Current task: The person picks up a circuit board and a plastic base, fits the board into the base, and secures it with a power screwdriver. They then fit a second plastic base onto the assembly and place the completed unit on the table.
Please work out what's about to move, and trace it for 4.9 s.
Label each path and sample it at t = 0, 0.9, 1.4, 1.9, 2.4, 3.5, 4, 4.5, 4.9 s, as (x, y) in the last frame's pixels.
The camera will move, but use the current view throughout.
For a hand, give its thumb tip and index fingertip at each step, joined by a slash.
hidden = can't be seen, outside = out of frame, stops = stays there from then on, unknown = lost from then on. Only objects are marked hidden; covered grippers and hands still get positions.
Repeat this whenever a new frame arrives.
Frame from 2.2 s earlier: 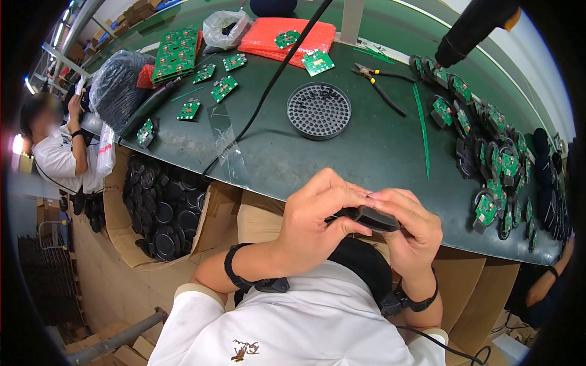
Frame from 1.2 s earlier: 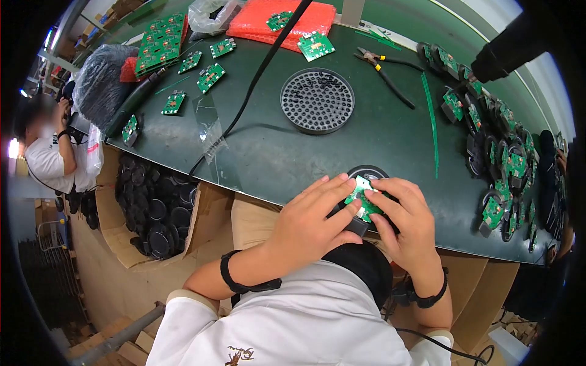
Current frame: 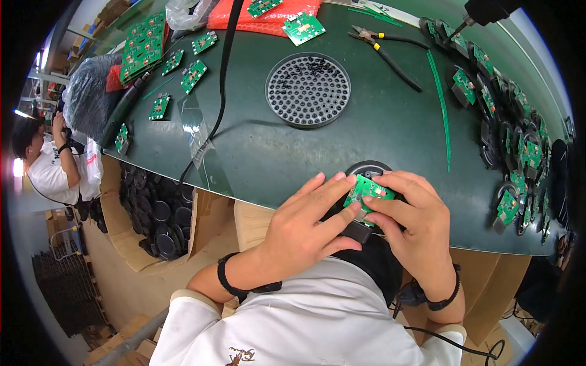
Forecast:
round black plastic base: (367, 196) (367, 195) (368, 194) (373, 182) (372, 184) (375, 190) stops
green circuit board: (368, 198) (369, 198) (369, 197) (374, 184) (373, 186) (376, 190) stops
black and orange power screwdriver: (494, 9) (494, 9) (494, 9) (494, 9) (494, 9) hidden hidden hidden (553, 106)
left hand: (355, 251)/(356, 206) (358, 249)/(357, 202) (357, 249)/(356, 201) (370, 235)/(362, 190) (342, 185)/(334, 159) (309, 61)/(300, 59) (358, 163)/(363, 154) (372, 170)/(375, 163) (370, 174)/(377, 156)
right hand: (372, 215)/(372, 197) (372, 214)/(370, 196) (373, 217)/(370, 196) (380, 200)/(375, 180) (383, 202)/(378, 180) unknown

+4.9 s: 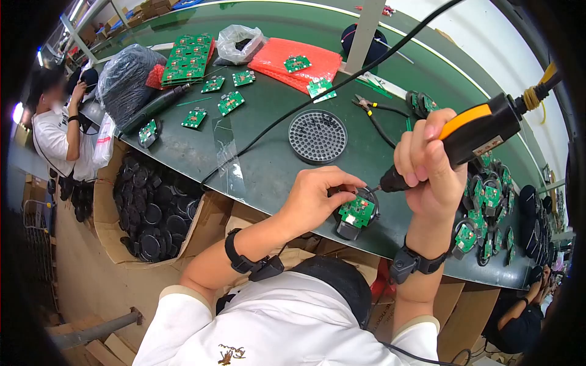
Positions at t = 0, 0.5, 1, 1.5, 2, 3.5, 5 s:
round black plastic base: (357, 210) (357, 210) (357, 208) (356, 208) (356, 208) (366, 210) (514, 267)
green circuit board: (357, 210) (357, 210) (358, 209) (357, 210) (358, 210) (367, 208) (514, 265)
black and orange power screwdriver: (458, 140) (449, 145) (450, 162) (436, 160) (428, 158) (476, 80) (554, 138)
left hand: (353, 197)/(360, 185) (353, 198)/(358, 188) (354, 248)/(354, 203) (349, 243)/(355, 207) (346, 242)/(351, 207) (352, 226)/(362, 205) (340, 213)/(350, 211)
right hand: (434, 145)/(424, 125) (417, 141)/(409, 121) (400, 161)/(414, 140) (385, 155)/(393, 140) (370, 156)/(383, 141) (450, 90)/(450, 69) (511, 273)/(512, 274)

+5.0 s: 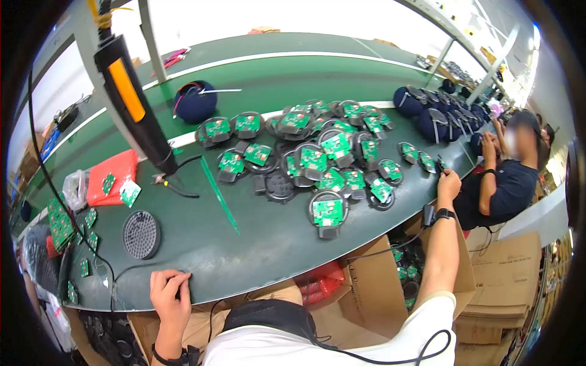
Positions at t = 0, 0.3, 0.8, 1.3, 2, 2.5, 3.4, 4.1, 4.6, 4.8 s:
black base with mounted circuit board: (427, 162) (426, 160) (432, 162) (335, 245) (328, 248) (322, 245) (303, 250) (295, 247) (279, 241) (282, 234)
left hand: (182, 282)/(184, 278) (183, 281)/(185, 276) (185, 281)/(187, 275) (311, 243)/(325, 226) (305, 245)/(319, 228) (304, 243)/(312, 228) (281, 246)/(294, 232) (273, 250)/(285, 235) (267, 249)/(272, 229) (272, 240)/(274, 221)
right hand: (443, 173)/(446, 171) (426, 164)/(429, 156) (448, 163)/(446, 165) (342, 262)/(355, 232) (334, 266)/(344, 240) (329, 264)/(337, 237) (309, 270)/(320, 244) (415, 184)/(416, 176) (429, 166)/(440, 158) (434, 163)/(444, 161)

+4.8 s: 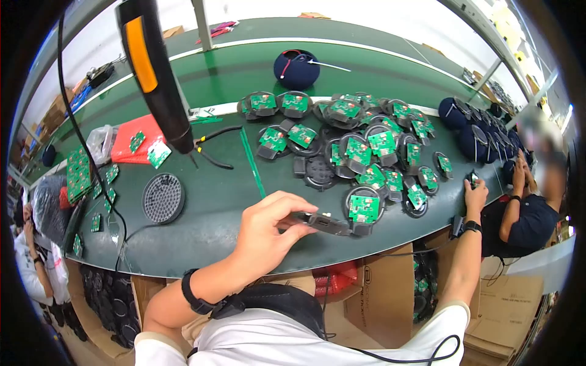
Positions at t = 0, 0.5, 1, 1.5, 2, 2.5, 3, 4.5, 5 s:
round black plastic base: (473, 180) (419, 190) (359, 256) (365, 263) (369, 257) (414, 180) (464, 175) (464, 202) (464, 202)
green circuit board: (474, 178) (458, 190) (361, 243) (365, 246) (371, 244) (418, 176) hidden (466, 200) (466, 200)
black base with mounted circuit board: (320, 222) (332, 222) (320, 236) (318, 240) (321, 241) (318, 238) (306, 236) (301, 251) (304, 252)
left hand: (308, 227)/(315, 208) (310, 228)/(323, 206) (304, 239)/(316, 217) (297, 242)/(312, 219) (298, 240)/(314, 220) (294, 239)/(310, 220) (289, 242)/(295, 219) (286, 246)/(291, 232) (289, 251)/(296, 228)
right hand: (467, 181)/(478, 181) (427, 206)/(434, 192) (372, 243)/(381, 230) (370, 244)/(380, 231) (372, 242)/(382, 232) (412, 187)/(427, 188) (460, 169)/(467, 158) (297, 268)/(316, 246) (304, 267)/(323, 247)

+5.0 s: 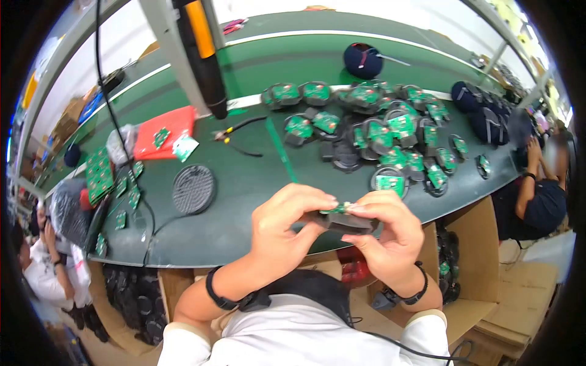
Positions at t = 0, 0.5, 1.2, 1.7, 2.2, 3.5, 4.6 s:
black base with mounted circuit board: (342, 220) (481, 151) hidden hidden hidden hidden hidden
green circuit board: (134, 198) (134, 198) (134, 198) (133, 195) (256, 199) (275, 189) (276, 198)
round black plastic base: hidden hidden hidden hidden hidden (129, 245) (213, 221)
round black plastic base: hidden hidden hidden hidden hidden (133, 227) (140, 205)
left hand: (327, 221)/(335, 196) (268, 249)/(276, 234) (168, 243)/(165, 239) (143, 202)/(128, 194) (138, 276)/(132, 274) (123, 244)/(120, 235) (229, 239)/(231, 228)
right hand: (343, 235)/(361, 212) (479, 152)/(485, 151) (462, 125)/(465, 120) (231, 238)/(229, 232) (259, 196)/(253, 182) (280, 189)/(273, 177) (279, 201)/(276, 193)

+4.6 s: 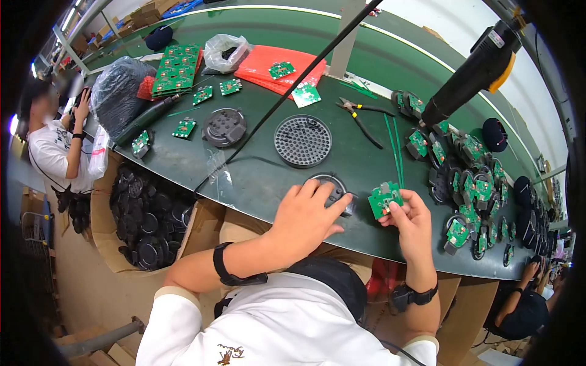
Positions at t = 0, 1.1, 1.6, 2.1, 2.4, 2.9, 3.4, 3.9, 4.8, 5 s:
green circuit board: (385, 199) (346, 215) (342, 215) (348, 223) (355, 201) (346, 202) (342, 202) (354, 201) hidden hidden
round black plastic base: (328, 192) (340, 200) (340, 200) (340, 200) (340, 205) (342, 205) (342, 205) (355, 213) (355, 229) (355, 228)
left hand: (328, 216)/(341, 207) (334, 233)/(336, 202) (348, 236)/(356, 188) (338, 239)/(358, 194) (330, 235)/(339, 182) (328, 238)/(338, 202) (328, 235)/(339, 201) (342, 218)/(350, 198) (340, 227)/(360, 208) (340, 225)/(358, 205)
right hand: (391, 204)/(388, 195) (354, 237)/(360, 224) (349, 237)/(355, 223) (350, 241)/(357, 224) (357, 221)/(366, 203) (352, 221)/(354, 205) (356, 222)/(349, 209) (361, 221)/(360, 202) (362, 234)/(362, 214) (362, 237)/(364, 215)

